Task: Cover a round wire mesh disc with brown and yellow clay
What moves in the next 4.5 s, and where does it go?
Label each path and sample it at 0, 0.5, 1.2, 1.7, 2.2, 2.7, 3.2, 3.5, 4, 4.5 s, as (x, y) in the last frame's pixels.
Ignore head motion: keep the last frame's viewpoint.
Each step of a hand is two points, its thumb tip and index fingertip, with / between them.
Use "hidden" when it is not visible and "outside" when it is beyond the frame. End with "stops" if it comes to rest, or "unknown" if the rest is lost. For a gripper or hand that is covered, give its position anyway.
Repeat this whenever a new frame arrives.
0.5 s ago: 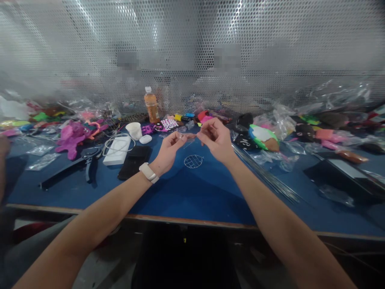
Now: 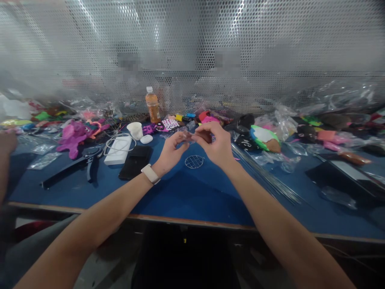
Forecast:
left hand: (192, 143)/(192, 139) (190, 142)/(188, 138) (183, 138)/(185, 136) (180, 137)/(183, 137) (187, 141)/(186, 139) (183, 138)/(183, 139) (185, 141)/(182, 139) (183, 140)/(184, 140) (185, 137)/(186, 139) (183, 139)/(184, 135)
right hand: (194, 135)/(196, 132) (191, 142)/(193, 141) (191, 143)/(194, 145) (192, 143)/(194, 146) (195, 141)/(197, 143) (194, 141)/(196, 144) (193, 142)/(195, 144) (192, 143)/(194, 146) (198, 138)/(199, 141) (196, 142)/(197, 145)

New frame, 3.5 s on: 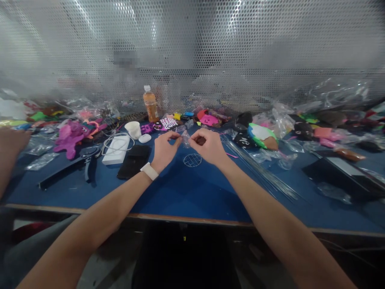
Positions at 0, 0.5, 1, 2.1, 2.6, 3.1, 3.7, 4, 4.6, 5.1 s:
small clear plastic bag: (186, 140) (190, 137) (188, 140) (186, 145) (186, 146) (190, 146) (194, 147) (188, 147) (180, 143) (186, 137)
left hand: (181, 138)/(182, 139) (183, 136)/(184, 138) (181, 138)/(182, 133) (183, 141)/(184, 142) (180, 140)/(182, 143) (188, 143)/(188, 148) (183, 142)/(185, 146) (185, 142)/(186, 146) (181, 137)/(182, 140) (183, 138)/(187, 134)
right hand: (191, 141)/(192, 144) (196, 137)/(197, 139) (194, 140)/(196, 143) (187, 146)/(190, 146) (191, 144)/(189, 145) (194, 142)/(194, 143) (205, 135)/(199, 130) (189, 143)/(186, 139) (187, 145)/(179, 142) (191, 136)/(188, 127)

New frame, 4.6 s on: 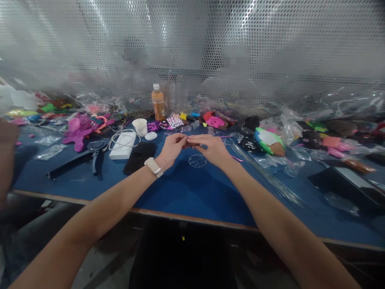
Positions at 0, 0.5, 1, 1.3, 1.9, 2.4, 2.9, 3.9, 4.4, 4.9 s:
small clear plastic bag: (187, 143) (194, 138) (195, 141) (196, 140) (193, 143) (194, 143) (199, 137) (198, 149) (201, 150) (198, 156)
left hand: (188, 137)/(189, 140) (190, 138)/(195, 134) (150, 159)/(143, 138) (151, 161)/(142, 138) (150, 162)/(142, 140) (150, 161)/(143, 141) (198, 143)/(201, 133) (195, 147)/(193, 141) (197, 148)/(196, 143) (200, 150)/(202, 151)
right hand: (194, 145)/(186, 142) (199, 137)/(197, 128) (195, 140)/(192, 134) (196, 140)/(192, 134) (193, 142)/(189, 137) (194, 142)/(190, 137) (200, 135)/(203, 124) (215, 131)/(211, 137) (215, 136)/(210, 143) (202, 153)/(194, 146)

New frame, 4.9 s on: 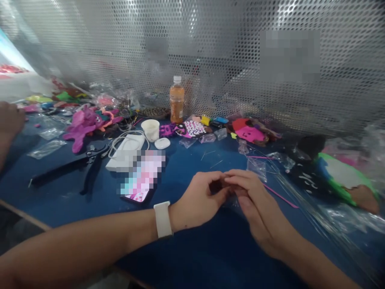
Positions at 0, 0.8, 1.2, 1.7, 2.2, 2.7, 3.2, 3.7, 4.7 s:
small clear plastic bag: (232, 201) (238, 202) (232, 191) (232, 188) (243, 189) (242, 170) (245, 177) (235, 178) (231, 191)
left hand: (236, 190)/(239, 192) (238, 192)/(237, 190) (234, 179)/(232, 180) (231, 174)/(233, 178) (231, 172)/(234, 179) (228, 175)/(228, 166) (239, 193)/(240, 184) (236, 178)/(227, 171) (229, 188)/(233, 195)
right hand: (239, 196)/(226, 181) (255, 178)/(251, 194) (230, 189)/(233, 193) (239, 185)/(243, 190) (250, 179)/(249, 180) (251, 174)/(254, 187) (256, 170)/(257, 186) (248, 180)/(246, 182) (238, 196)/(242, 189)

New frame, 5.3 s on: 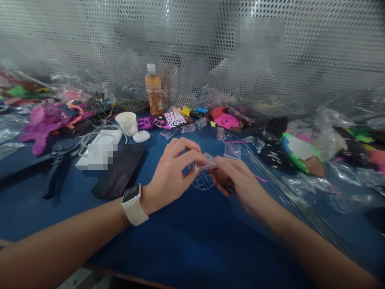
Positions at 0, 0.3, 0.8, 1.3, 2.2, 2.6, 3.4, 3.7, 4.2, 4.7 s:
small clear plastic bag: (206, 162) (210, 155) (211, 154) (208, 158) (210, 160) (211, 158) (215, 153) (214, 153) (211, 153) (211, 151)
left hand: (200, 162)/(205, 166) (194, 166)/(204, 144) (205, 163)/(196, 154) (198, 163)/(197, 157) (204, 167)/(203, 155) (201, 162)/(201, 156) (203, 158)/(207, 149) (204, 158)/(207, 149) (199, 155)/(199, 153) (199, 153)/(201, 154)
right hand: (216, 155)/(214, 175) (217, 156)/(221, 169) (216, 158)/(217, 166) (208, 165)/(211, 177) (209, 168)/(204, 163) (210, 167)/(201, 161) (216, 160)/(206, 154) (212, 162)/(204, 154) (211, 164)/(203, 153) (220, 155)/(208, 153)

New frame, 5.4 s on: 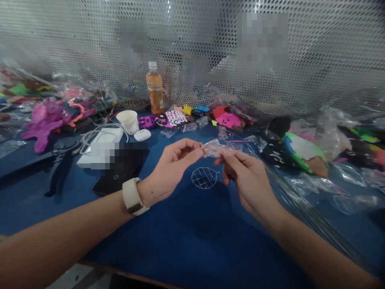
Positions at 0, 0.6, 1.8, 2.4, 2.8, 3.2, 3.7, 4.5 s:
small clear plastic bag: (214, 149) (215, 151) (205, 167) (208, 177) (212, 178) (204, 172) (202, 180) (212, 179)
left hand: (203, 151)/(204, 153) (203, 155)/(202, 153) (200, 159)/(200, 158) (206, 163)/(208, 169) (206, 164)/(210, 171) (202, 158)/(204, 166) (201, 162)/(203, 171) (210, 160)/(210, 170)
right hand: (222, 151)/(217, 162) (217, 158)/(215, 166) (210, 174)/(211, 155) (212, 169)/(209, 169) (213, 165)/(213, 166) (220, 156)/(218, 149) (209, 169)/(208, 160) (216, 165)/(220, 173)

